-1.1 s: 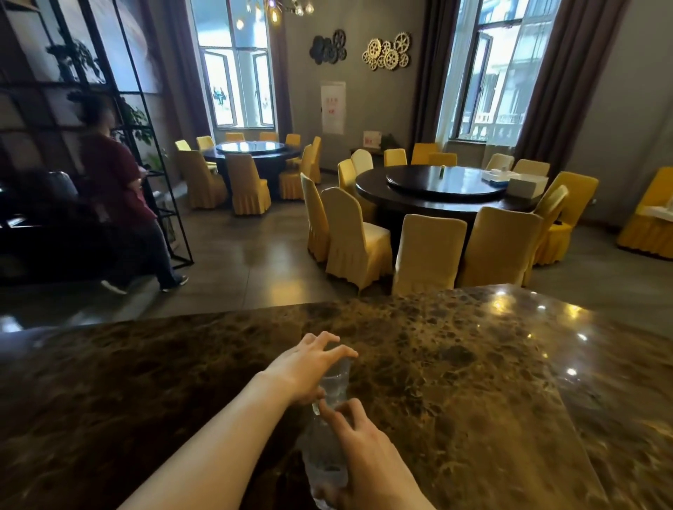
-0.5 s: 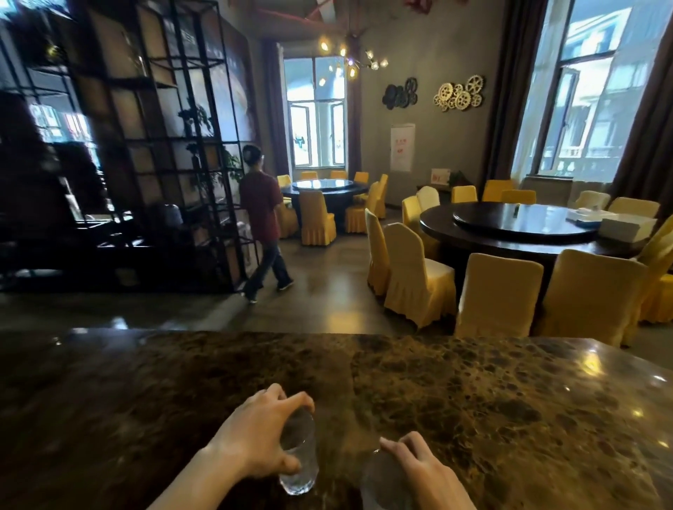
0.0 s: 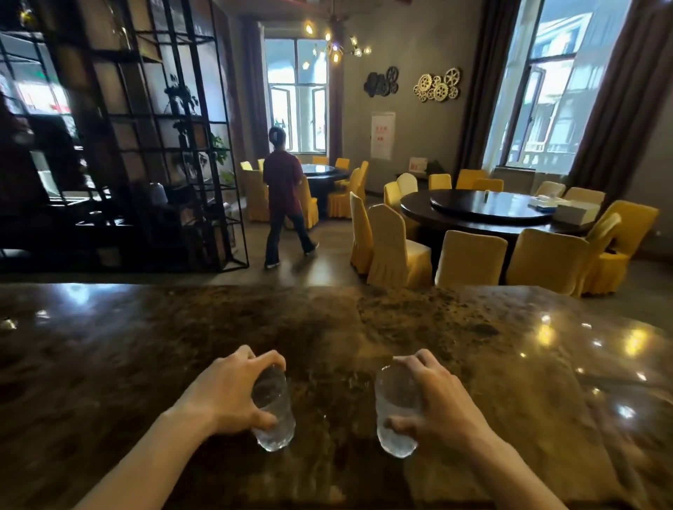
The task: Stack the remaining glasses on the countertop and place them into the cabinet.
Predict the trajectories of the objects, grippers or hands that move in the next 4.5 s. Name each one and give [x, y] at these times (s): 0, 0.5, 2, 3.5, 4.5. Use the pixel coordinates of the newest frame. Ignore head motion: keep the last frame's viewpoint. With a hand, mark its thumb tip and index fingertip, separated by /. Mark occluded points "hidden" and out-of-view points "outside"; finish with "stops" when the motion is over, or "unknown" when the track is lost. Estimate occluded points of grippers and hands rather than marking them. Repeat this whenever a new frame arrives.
clear drinking glass: [272, 410] outside outside outside outside
clear drinking glass: [397, 410] outside outside outside outside
left hand: [280, 422]/[288, 365] outside outside outside outside
right hand: [379, 423]/[389, 357] outside outside outside outside

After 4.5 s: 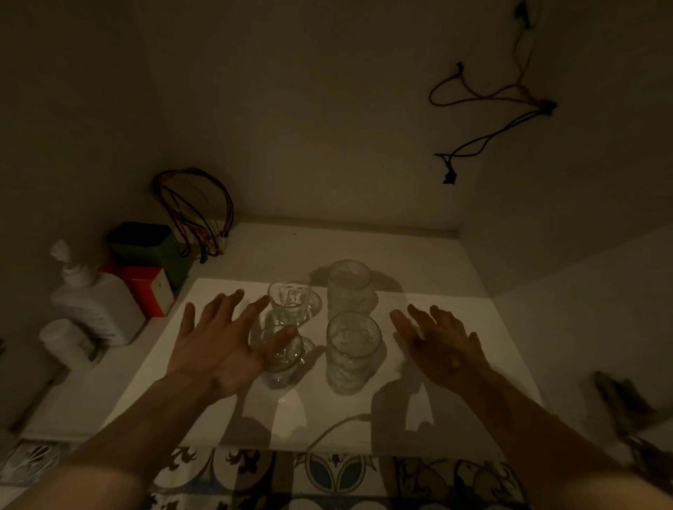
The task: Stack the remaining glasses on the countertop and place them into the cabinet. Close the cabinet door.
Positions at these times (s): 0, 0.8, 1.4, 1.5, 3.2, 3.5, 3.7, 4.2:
left hand: [287, 326]/[266, 289] [325, 347]/[297, 306] unknown

